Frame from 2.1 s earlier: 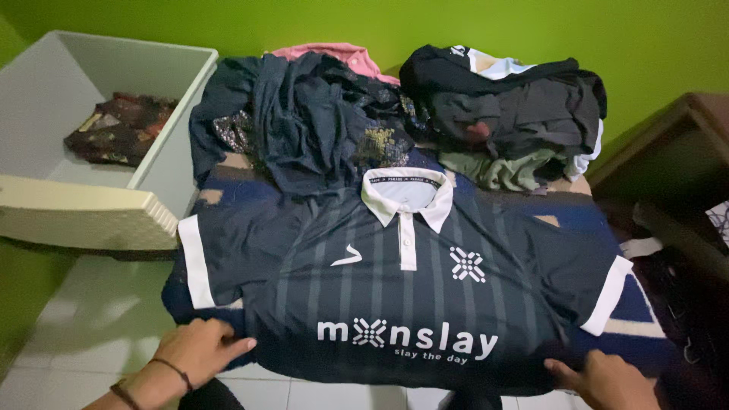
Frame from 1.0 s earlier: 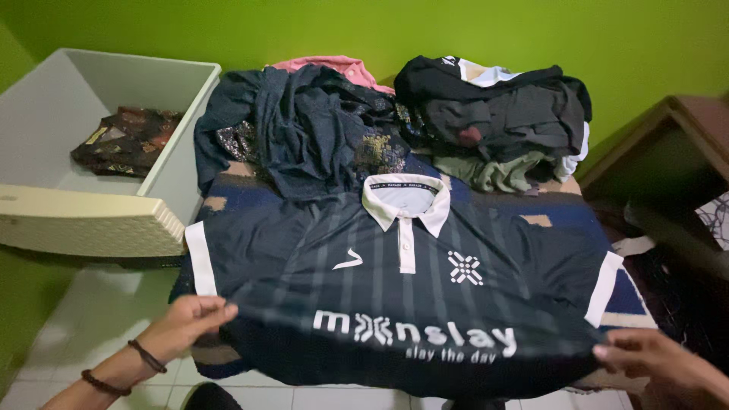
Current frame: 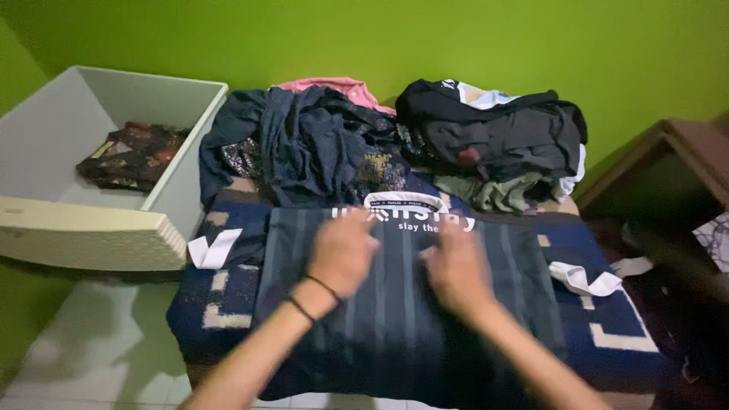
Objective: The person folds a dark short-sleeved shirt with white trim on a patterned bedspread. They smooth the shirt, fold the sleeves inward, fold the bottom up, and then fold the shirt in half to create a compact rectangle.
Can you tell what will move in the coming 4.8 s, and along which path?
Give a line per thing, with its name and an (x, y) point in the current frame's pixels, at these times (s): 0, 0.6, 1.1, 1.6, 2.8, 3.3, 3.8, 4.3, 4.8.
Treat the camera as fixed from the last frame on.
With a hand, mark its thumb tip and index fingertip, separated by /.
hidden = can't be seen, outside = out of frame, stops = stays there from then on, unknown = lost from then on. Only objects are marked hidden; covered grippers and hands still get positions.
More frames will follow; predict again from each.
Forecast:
dark striped polo jersey with white trim: (404, 279) (402, 287) (410, 284) (405, 288) (404, 279) (411, 300) (401, 288) (399, 291) (402, 285)
left hand: (370, 247)/(370, 225) (308, 242)/(300, 210) (405, 325)/(405, 280) (288, 316)/(292, 274) (231, 305)/(233, 308) (173, 300)/(178, 294) (274, 235)/(266, 234) (392, 269)/(388, 238) (323, 270)/(307, 236)
right hand: (433, 256)/(446, 223) (500, 264)/(514, 237) (430, 325)/(433, 286) (517, 318)/(537, 287) (599, 334)/(619, 347) (655, 322)/(668, 299) (529, 258)/(536, 255) (406, 285)/(414, 248) (488, 278)/(510, 252)

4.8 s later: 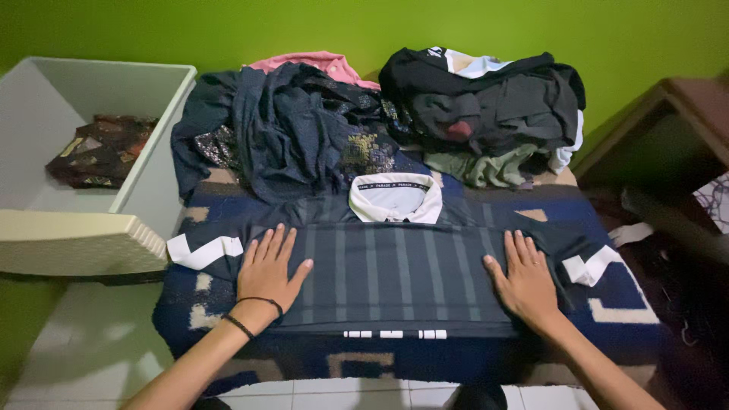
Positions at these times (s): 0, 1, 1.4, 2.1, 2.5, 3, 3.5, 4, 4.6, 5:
dark striped polo jersey with white trim: (396, 273) (402, 283) (398, 292) (471, 229) (372, 226) (368, 332) (392, 302) (400, 279) (396, 273) (394, 273)
left hand: (312, 263)/(293, 228) (284, 246)/(281, 249) (331, 265)/(336, 255) (269, 213)/(265, 189) outside outside/(35, 270) (231, 217)/(234, 193) (273, 178)/(268, 167) (258, 197)/(250, 182) (254, 185)/(239, 167)
right hand: (487, 261)/(510, 232) (339, 290)/(338, 267) (359, 255)/(349, 246) (641, 113)/(633, 128) (660, 154)/(663, 133) (670, 270)/(671, 262) (590, 206)/(586, 199) (562, 205)/(561, 186) (562, 172)/(580, 166) (535, 179)/(566, 168)

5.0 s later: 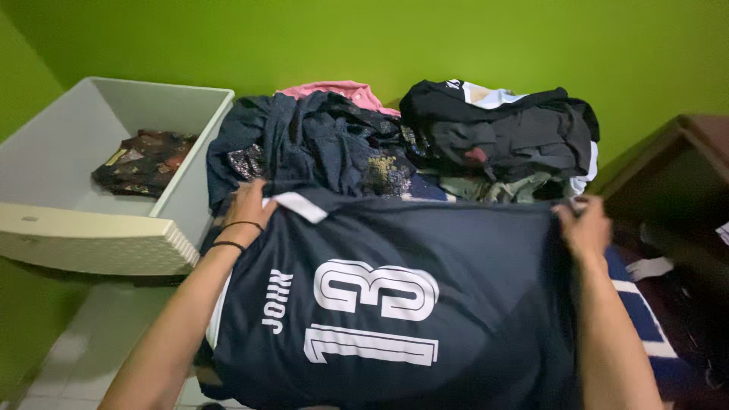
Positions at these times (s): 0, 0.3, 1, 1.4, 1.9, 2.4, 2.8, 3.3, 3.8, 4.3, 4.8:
dark striped polo jersey with white trim: (408, 296) (403, 302) (405, 303) (400, 309) (394, 313) (404, 302) (402, 304) (402, 292) (402, 292) (402, 291) (394, 298)
left hand: (275, 202)/(262, 183) (245, 241)/(220, 216) (215, 273)/(204, 272) (209, 298)/(185, 282) (347, 306)/(359, 281) (387, 241)/(381, 213) (343, 219)/(349, 195) (328, 182)/(348, 173) (269, 202)/(245, 159) (265, 190)/(256, 187) (332, 273)/(334, 251)
right hand: (553, 208)/(586, 198) (550, 274)/(594, 266) (602, 294)/(607, 303) (586, 313)/(619, 312) (433, 307)/(439, 269) (422, 274)/(432, 240) (504, 242)/(524, 220) (505, 231)/(530, 212) (507, 235)/(530, 215) (508, 234)/(529, 215) (406, 260)/(411, 244)

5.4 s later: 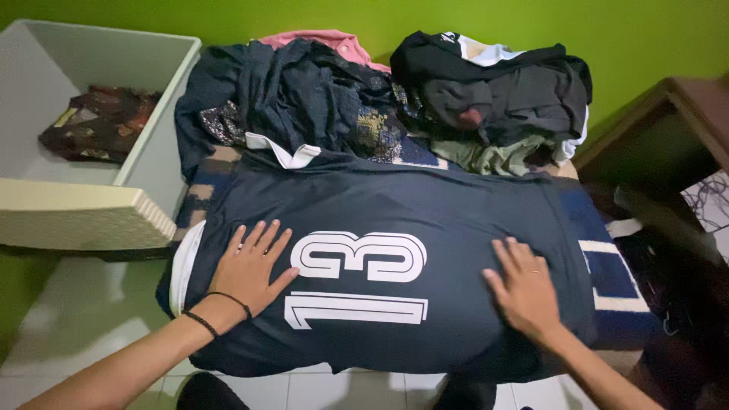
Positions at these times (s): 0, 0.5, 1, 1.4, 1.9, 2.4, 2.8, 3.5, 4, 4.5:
dark striped polo jersey with white trim: (393, 268) (391, 270) (392, 264) (390, 261) (390, 262) (390, 265) (395, 297) (393, 301) (391, 301) (393, 292)
left hand: (297, 271)/(288, 230) (295, 270)/(286, 230) (374, 204)/(364, 173) (313, 189)/(306, 158) (278, 154)/(252, 137) (240, 119)/(236, 113) (238, 272)/(232, 272) (273, 207)/(273, 193) (242, 233)/(235, 220) (214, 215)/(210, 212)
right hand: (487, 273)/(499, 239) (570, 265)/(591, 246) (413, 202)/(424, 175) (498, 196)/(520, 177) (525, 181)/(527, 172) (566, 189)/(580, 178) (562, 312)/(557, 285) (537, 236)/(542, 221) (569, 237)/(586, 244) (618, 236)/(615, 239)

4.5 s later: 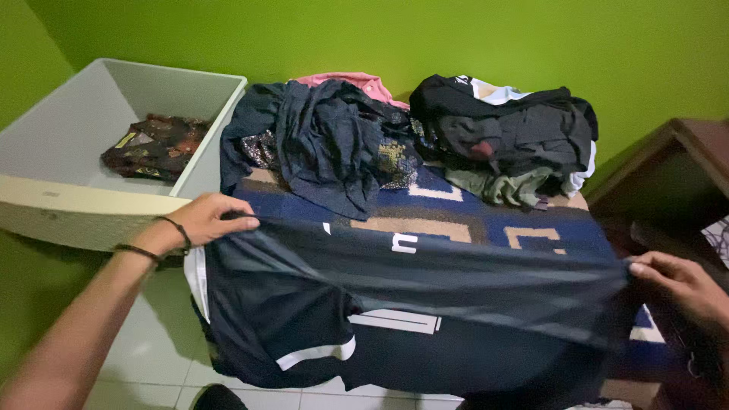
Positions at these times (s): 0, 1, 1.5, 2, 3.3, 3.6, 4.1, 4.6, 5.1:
dark striped polo jersey with white trim: (410, 310) (412, 275) (414, 280) (415, 276) (416, 283) (416, 285) (409, 284) (401, 283) (401, 279)
left hand: (255, 227)/(251, 224) (278, 194)/(264, 176) (290, 209)/(270, 203) (287, 211)/(260, 184) (310, 213)/(281, 190) (298, 221)/(283, 190) (295, 353)/(318, 325) (294, 342)/(302, 328) (294, 300)/(299, 288)
right hand: (634, 270)/(631, 273) (553, 223)/(572, 222) (405, 231)/(413, 205) (395, 240)/(405, 209) (532, 233)/(561, 215) (527, 233)/(556, 211) (387, 324)/(361, 300) (368, 314)/(358, 304) (365, 291)/(358, 282)

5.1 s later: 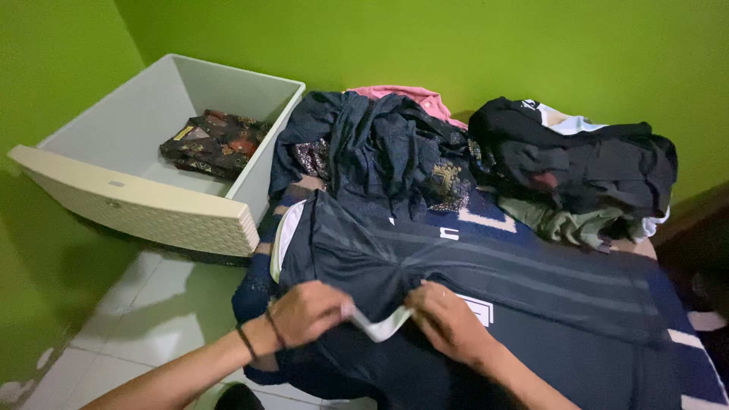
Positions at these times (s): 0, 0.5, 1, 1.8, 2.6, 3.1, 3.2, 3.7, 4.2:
dark striped polo jersey with white trim: (458, 310) (460, 309) (459, 307) (455, 315) (459, 316) (454, 312) (456, 312) (462, 297) (461, 295)
left hand: (343, 315)/(348, 303) (340, 228)/(321, 200) (347, 233)/(322, 203) (370, 233)/(357, 206) (361, 259)/(369, 241) (307, 331)/(315, 325) (312, 314)/(317, 307) (322, 348)/(338, 320) (303, 338)/(325, 328)
right hand: (417, 316)/(411, 306) (395, 231)/(410, 212) (362, 244)/(379, 216) (427, 248)/(438, 221) (556, 319)/(564, 306) (532, 387)/(531, 379) (541, 376)/(540, 371) (547, 400)/(560, 367) (611, 406)/(605, 389)

